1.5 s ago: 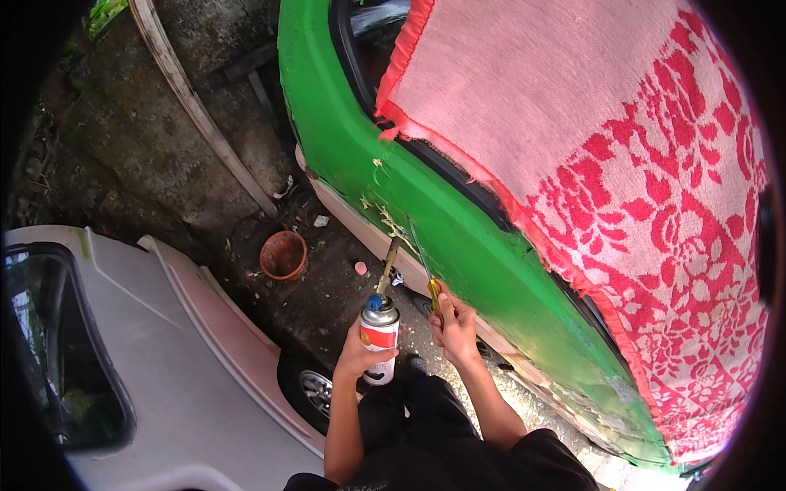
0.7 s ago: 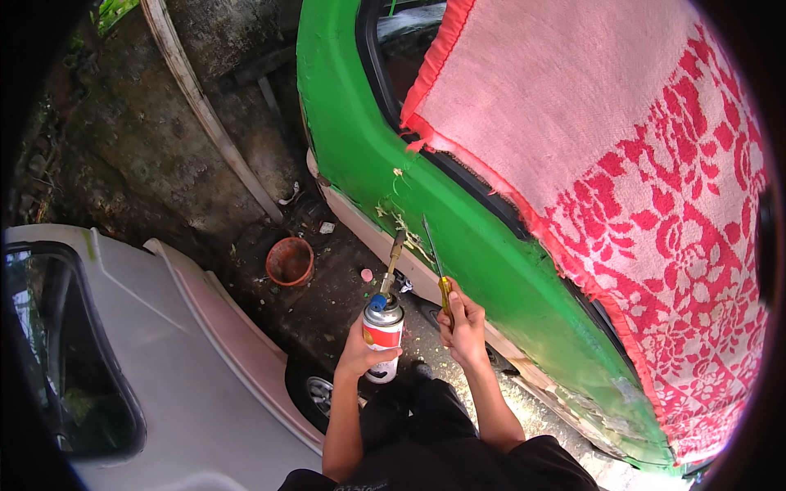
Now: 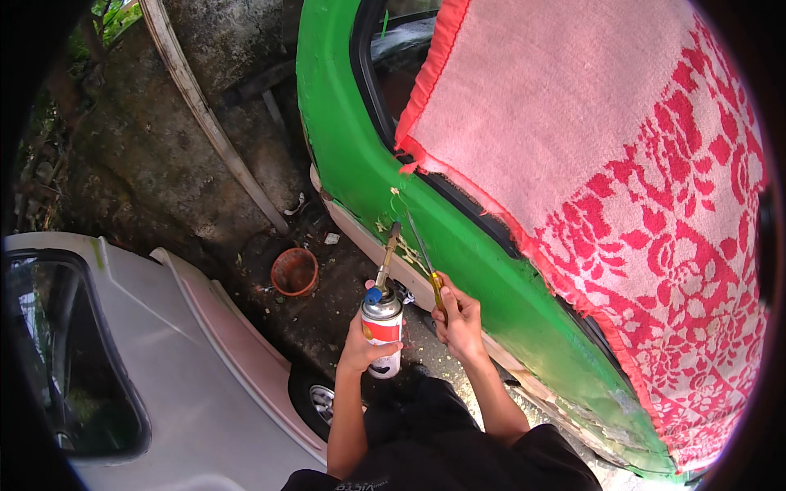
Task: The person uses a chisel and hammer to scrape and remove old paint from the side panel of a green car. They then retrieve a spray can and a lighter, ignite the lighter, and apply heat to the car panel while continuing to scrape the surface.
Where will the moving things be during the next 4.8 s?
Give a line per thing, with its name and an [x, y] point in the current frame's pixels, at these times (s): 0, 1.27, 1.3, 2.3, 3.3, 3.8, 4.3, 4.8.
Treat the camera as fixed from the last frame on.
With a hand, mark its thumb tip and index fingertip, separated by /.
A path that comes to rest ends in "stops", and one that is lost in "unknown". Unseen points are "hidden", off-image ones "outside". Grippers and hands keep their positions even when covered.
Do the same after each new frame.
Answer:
red and white gas canister with torch nozzle: [382, 319] [375, 308] [375, 308] [370, 305] [361, 312] [346, 324] [339, 331] [348, 326]
yellow-handled chisel scraper: [431, 270] [449, 291] [449, 291] [433, 279] [423, 265] [428, 271] stops
left hand: [402, 346]/[390, 308] [394, 338]/[386, 301] [394, 338]/[385, 302] [387, 336]/[382, 296] [379, 341]/[373, 304] [366, 352]/[358, 318] [366, 353]/[346, 322] [371, 349]/[352, 317]
right hand: [447, 288]/[437, 273] [464, 314]/[452, 298] [463, 314]/[452, 298] [443, 301]/[433, 288] [437, 285]/[427, 271] [444, 291]/[433, 278] [445, 297]/[435, 282] [443, 291]/[432, 278]

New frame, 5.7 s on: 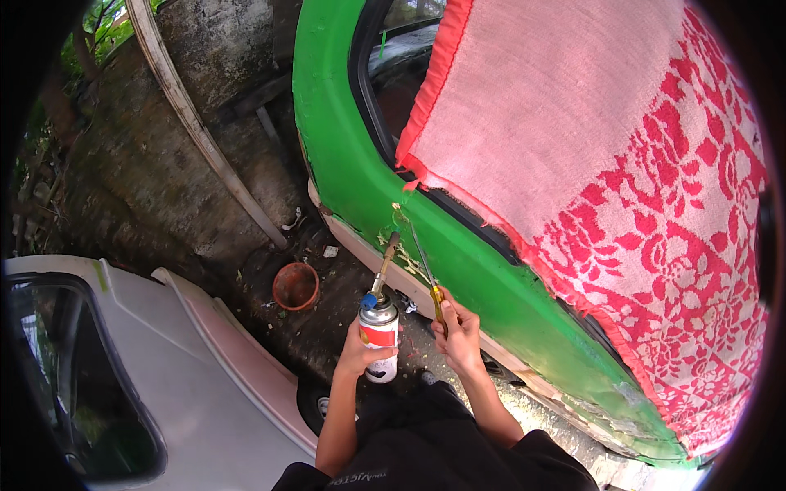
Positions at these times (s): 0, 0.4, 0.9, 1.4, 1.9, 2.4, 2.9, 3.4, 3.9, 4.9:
red and white gas canister with torch nozzle: [378, 324] [375, 326] [334, 344] [342, 339] [349, 340] [350, 338] [357, 334] [358, 340] [366, 333] [368, 331]
left hand: [397, 351]/[389, 314] [395, 354]/[387, 318] [360, 365]/[346, 335] [369, 361]/[352, 331] [374, 364]/[359, 332] [375, 363]/[361, 332] [382, 359]/[369, 326] [381, 363]/[370, 332] [387, 362]/[377, 326] [387, 357]/[378, 322]
right hand: [448, 302]/[439, 286] [446, 299]/[437, 284] [447, 304]/[440, 288] [447, 302]/[439, 286] [435, 293]/[430, 278] [438, 295]/[431, 280] [441, 293]/[434, 278] [443, 297]/[435, 281] [450, 303]/[443, 287] [443, 302]/[429, 307]

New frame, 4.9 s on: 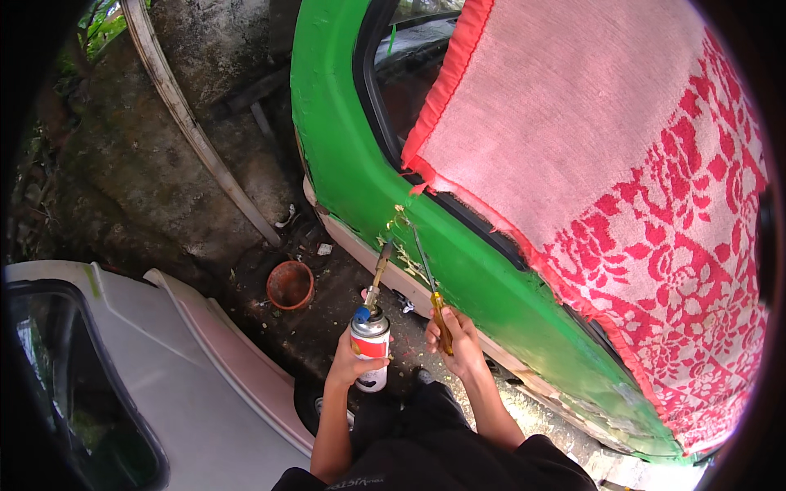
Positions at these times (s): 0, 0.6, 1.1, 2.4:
red and white gas canister with torch nozzle: [370, 335] [337, 351] [345, 349] [353, 337]
left hand: [390, 362]/[380, 327] [362, 373]/[347, 341] [371, 373]/[356, 340] [376, 365]/[364, 330]
right hand: [447, 306]/[432, 311] [443, 313]/[432, 297] [438, 304]/[431, 286] [437, 304]/[430, 287]

